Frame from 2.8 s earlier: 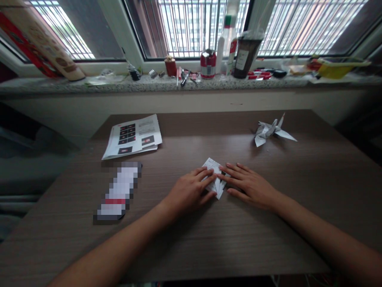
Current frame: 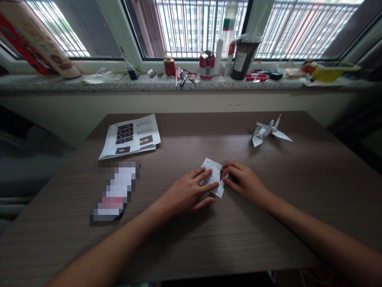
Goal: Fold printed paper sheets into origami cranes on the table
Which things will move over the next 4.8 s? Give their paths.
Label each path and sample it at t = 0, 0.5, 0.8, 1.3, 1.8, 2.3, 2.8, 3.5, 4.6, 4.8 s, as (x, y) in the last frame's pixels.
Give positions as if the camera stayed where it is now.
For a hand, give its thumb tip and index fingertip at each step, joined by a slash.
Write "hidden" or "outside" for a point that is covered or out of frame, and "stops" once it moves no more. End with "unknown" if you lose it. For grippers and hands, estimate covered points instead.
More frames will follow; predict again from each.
right hand: (225, 179)/(223, 178) (221, 171)/(222, 172) (220, 163)/(222, 166) (217, 163)/(219, 164) (221, 159)/(222, 161) (219, 171)/(220, 171) (221, 186)/(222, 185) (221, 190)/(222, 188) (223, 183)/(215, 171) (222, 187)/(215, 176)

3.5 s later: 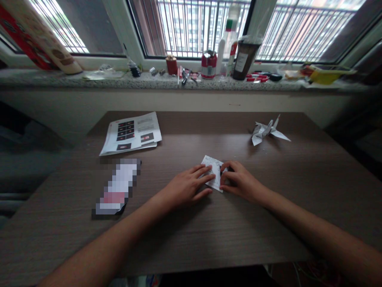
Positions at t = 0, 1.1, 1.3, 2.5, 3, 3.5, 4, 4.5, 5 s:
left hand: (211, 192)/(215, 177) (210, 191)/(216, 176) (210, 192)/(217, 176) (206, 187)/(206, 182) (204, 173)/(204, 173) (204, 171)/(203, 168) (203, 168)/(202, 167) (204, 168)/(203, 166) (205, 179)/(210, 168)
right hand: (221, 187)/(222, 184) (222, 180)/(215, 168) (222, 184)/(215, 174) (223, 184)/(216, 176) (221, 188)/(212, 179) (222, 190)/(215, 184) (221, 190)/(215, 188) (222, 189)/(211, 184) (224, 188)/(213, 181)

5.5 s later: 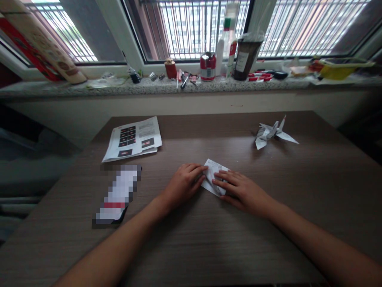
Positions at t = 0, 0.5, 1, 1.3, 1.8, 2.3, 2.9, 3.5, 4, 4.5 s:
left hand: (204, 178)/(209, 170) (201, 178)/(201, 178) (203, 174)/(201, 177) (203, 173)/(203, 171) (209, 188)/(215, 177) (210, 191)/(215, 176) (209, 191)/(215, 176) (208, 193)/(213, 176) (206, 195)/(214, 180) (207, 195)/(214, 180)
right hand: (222, 197)/(212, 183) (224, 202)/(211, 190) (223, 204)/(210, 188) (222, 205)/(210, 188) (223, 200)/(212, 182) (222, 193)/(213, 176) (222, 191)/(212, 174) (223, 193)/(213, 181) (227, 200)/(215, 191) (227, 206)/(215, 193)

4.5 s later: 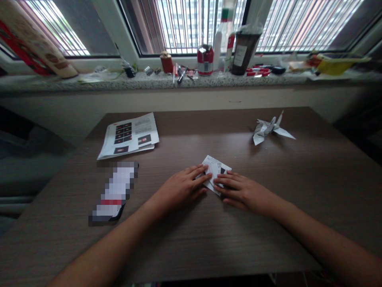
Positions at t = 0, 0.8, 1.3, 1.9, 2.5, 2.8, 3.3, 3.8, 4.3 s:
left hand: (205, 190)/(212, 176) (204, 194)/(213, 182) (204, 194)/(213, 182) (205, 192)/(213, 182) (208, 194)/(216, 177) (210, 195)/(217, 176) (211, 197)/(216, 175) (210, 195)/(217, 176) (210, 194)/(216, 176)
right hand: (225, 200)/(213, 188) (228, 205)/(215, 193) (229, 205)/(217, 194) (228, 207)/(215, 192) (226, 194)/(216, 178) (222, 190)/(214, 171) (224, 190)/(214, 173) (225, 187)/(216, 177) (229, 202)/(217, 193)

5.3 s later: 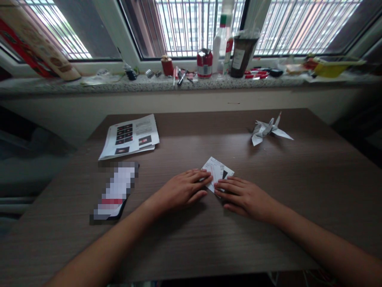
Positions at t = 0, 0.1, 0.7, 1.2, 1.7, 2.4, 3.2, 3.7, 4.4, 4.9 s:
left hand: (206, 194)/(214, 180) (206, 196)/(214, 183) (207, 196)/(216, 180) (209, 201)/(216, 180) (220, 208)/(218, 181) (219, 212)/(219, 183) (219, 207)/(218, 180) (218, 201)/(215, 179) (215, 199)/(215, 180) (213, 199)/(215, 180)
right hand: (226, 206)/(214, 193) (225, 206)/(213, 193) (227, 205)/(217, 189) (230, 184)/(223, 169) (228, 169)/(226, 170) (220, 162)/(221, 164) (217, 158)/(218, 159) (218, 168)/(220, 169) (221, 183)/(220, 182) (234, 198)/(220, 184)

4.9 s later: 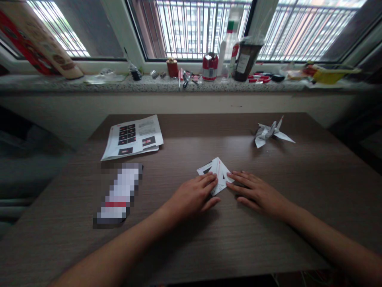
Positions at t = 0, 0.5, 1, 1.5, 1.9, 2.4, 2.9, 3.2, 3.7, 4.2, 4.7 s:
left hand: (219, 200)/(221, 181) (217, 192)/(220, 182) (213, 190)/(217, 180) (212, 189)/(217, 180) (212, 191)/(218, 180) (206, 187)/(216, 178) (203, 180)/(214, 176) (209, 186)/(215, 177) (209, 183)/(211, 168) (213, 187)/(217, 175) (213, 191)/(214, 175)
right hand: (239, 199)/(227, 186) (237, 193)/(226, 187) (240, 172)/(235, 167) (239, 170)/(238, 165) (240, 174)/(234, 168) (242, 173)/(241, 156) (240, 171)/(238, 156) (237, 177)/(228, 164) (228, 191)/(218, 179) (229, 186)/(218, 177) (230, 182)/(221, 175)

